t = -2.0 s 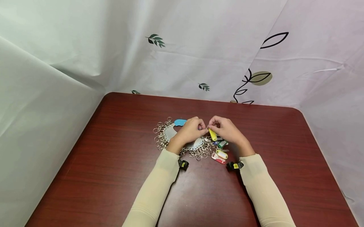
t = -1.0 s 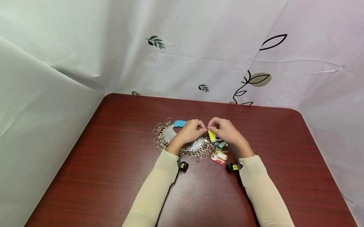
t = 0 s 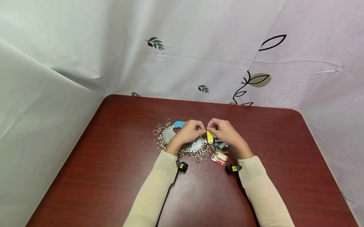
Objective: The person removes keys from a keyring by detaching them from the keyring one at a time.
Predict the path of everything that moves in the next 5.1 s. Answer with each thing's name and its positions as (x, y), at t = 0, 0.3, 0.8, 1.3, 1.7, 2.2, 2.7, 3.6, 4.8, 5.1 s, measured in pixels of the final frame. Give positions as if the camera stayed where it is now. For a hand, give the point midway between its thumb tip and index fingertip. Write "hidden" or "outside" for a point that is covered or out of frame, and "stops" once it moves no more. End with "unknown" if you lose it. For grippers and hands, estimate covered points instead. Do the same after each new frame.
yellow key tag: (210, 137) (209, 137) (208, 136) (209, 137) (208, 136) (208, 137) (207, 137) (207, 137) (229, 125) (240, 120)
right hand: (205, 129) (206, 129) (206, 129) (205, 129) (206, 129) (205, 129) (205, 129) (205, 130) (229, 117) (238, 113)

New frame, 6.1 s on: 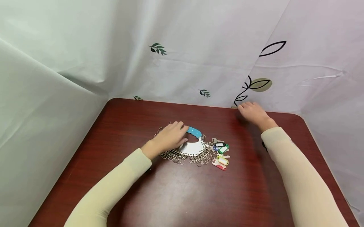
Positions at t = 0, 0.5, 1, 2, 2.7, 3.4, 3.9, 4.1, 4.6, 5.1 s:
left hand: (185, 135) (181, 137) (183, 138) (195, 143) (205, 143) (209, 140) (207, 138) stops
right hand: (242, 109) (239, 115) (227, 121) (212, 144) (214, 142) (212, 139) (211, 136) (211, 136) (210, 137) (208, 137)

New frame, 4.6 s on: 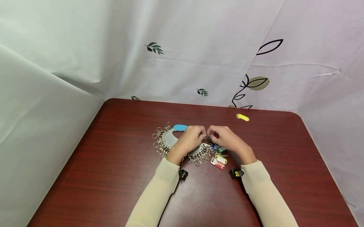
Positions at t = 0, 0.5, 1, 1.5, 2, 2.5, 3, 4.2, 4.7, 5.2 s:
key with black tag: (212, 140) (212, 141) (211, 140) (210, 141) (209, 139) (210, 139) (209, 137) (237, 124) (256, 121) (249, 123)
right hand: (208, 137) (206, 136) (208, 134) (206, 137) (206, 133) (206, 135) (209, 132) (240, 118) (258, 116) (251, 117)

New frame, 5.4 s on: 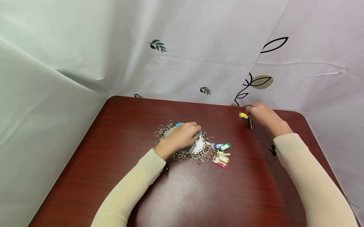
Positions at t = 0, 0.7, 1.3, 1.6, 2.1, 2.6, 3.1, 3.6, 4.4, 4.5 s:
left hand: (197, 135) (192, 141) (197, 140) (201, 140) (205, 143) (209, 143) (211, 145) (209, 145) (209, 140) (209, 140)
right hand: (249, 117) (239, 117) (221, 133) (215, 142) (214, 147) (214, 147) (216, 146) (216, 147) (214, 143) (214, 143)

